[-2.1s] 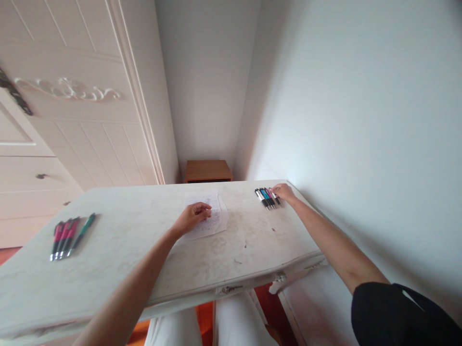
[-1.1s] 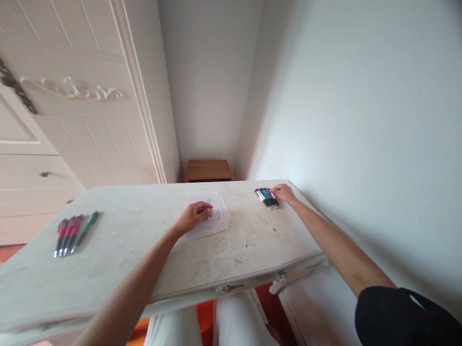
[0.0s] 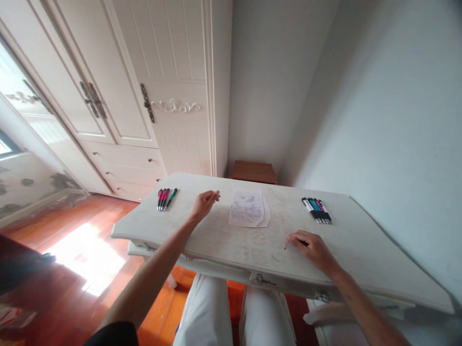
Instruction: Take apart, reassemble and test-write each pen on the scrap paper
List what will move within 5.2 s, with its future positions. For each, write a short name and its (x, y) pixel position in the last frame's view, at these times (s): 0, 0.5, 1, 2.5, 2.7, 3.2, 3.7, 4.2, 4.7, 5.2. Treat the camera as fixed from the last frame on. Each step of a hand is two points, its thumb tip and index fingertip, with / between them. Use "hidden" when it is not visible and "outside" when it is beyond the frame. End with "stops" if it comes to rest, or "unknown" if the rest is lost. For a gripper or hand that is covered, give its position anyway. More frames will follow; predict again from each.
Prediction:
green pen with black grip: (171, 198) (171, 198) (176, 197) (252, 192) (247, 192) (244, 188) (247, 190) (250, 190) (251, 192) (251, 195)
left hand: (218, 191)/(219, 200) (174, 201)/(172, 201) (171, 202)/(173, 198) (253, 196)/(254, 188) (249, 195)/(251, 190) (247, 192)/(248, 189) (244, 185)/(244, 189) (237, 183)/(240, 189) (239, 185)/(245, 187) (240, 188)/(246, 189)
right hand: (289, 236)/(287, 244) (289, 238)/(288, 243) (289, 238)/(289, 242) (286, 229)/(287, 238) (273, 218)/(273, 223) (254, 201)/(254, 205) (258, 200)/(257, 203) (261, 199)/(261, 198) (259, 202)/(260, 202) (259, 203)/(260, 203)

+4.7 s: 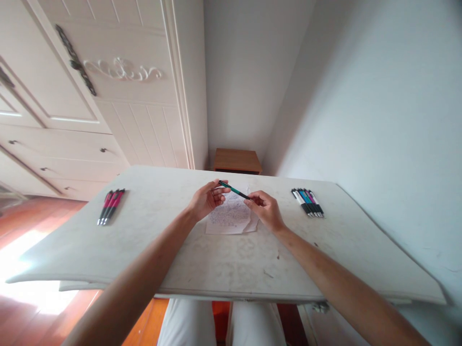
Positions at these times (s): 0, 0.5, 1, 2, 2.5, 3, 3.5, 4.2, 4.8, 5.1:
green pen with black grip: (235, 190) (235, 194) (234, 196) (230, 191) (233, 191) (236, 194) (240, 196) (244, 191) stops
left hand: (219, 180)/(227, 182) (221, 185)/(228, 185) (220, 186)/(224, 189) (226, 186)/(228, 185) (224, 189)/(223, 190) (232, 195)/(229, 195) (235, 194)/(230, 205) (237, 196)/(232, 187) (227, 185)/(227, 201) (234, 194)/(229, 189)
right hand: (245, 201)/(246, 200) (245, 203)/(246, 202) (242, 206)/(243, 204) (243, 205)/(237, 202) (257, 191)/(252, 207) (259, 188)/(259, 207) (262, 186)/(266, 204) stops

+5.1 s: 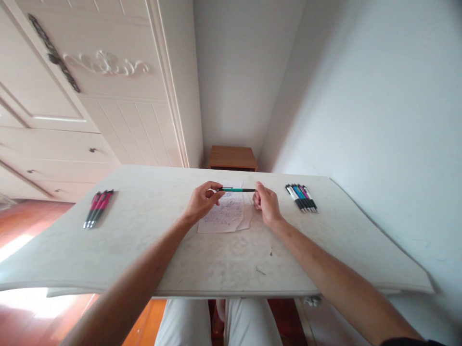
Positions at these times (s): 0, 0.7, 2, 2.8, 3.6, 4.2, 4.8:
green pen with black grip: (235, 190) (236, 189) (223, 192) (223, 191) (229, 190) (229, 194) (230, 194)
left hand: (226, 192)/(221, 187) (227, 191)/(221, 183) (213, 178)/(211, 190) (211, 176)/(210, 188) (214, 178)/(217, 187) (218, 185)/(214, 191) (215, 182)/(209, 201)
right hand: (257, 181)/(259, 200) (256, 182)/(256, 199) (262, 189)/(258, 187) (266, 188)/(259, 178) (240, 195)/(238, 204) stops

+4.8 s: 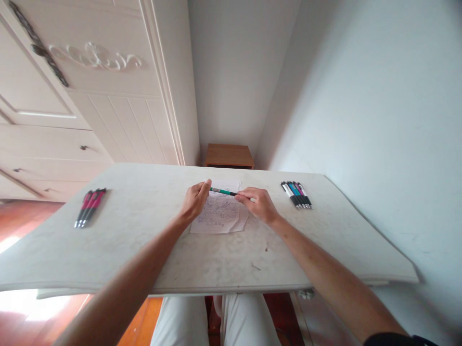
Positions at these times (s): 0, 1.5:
right hand: (235, 196)/(235, 203) (237, 194)/(238, 192)

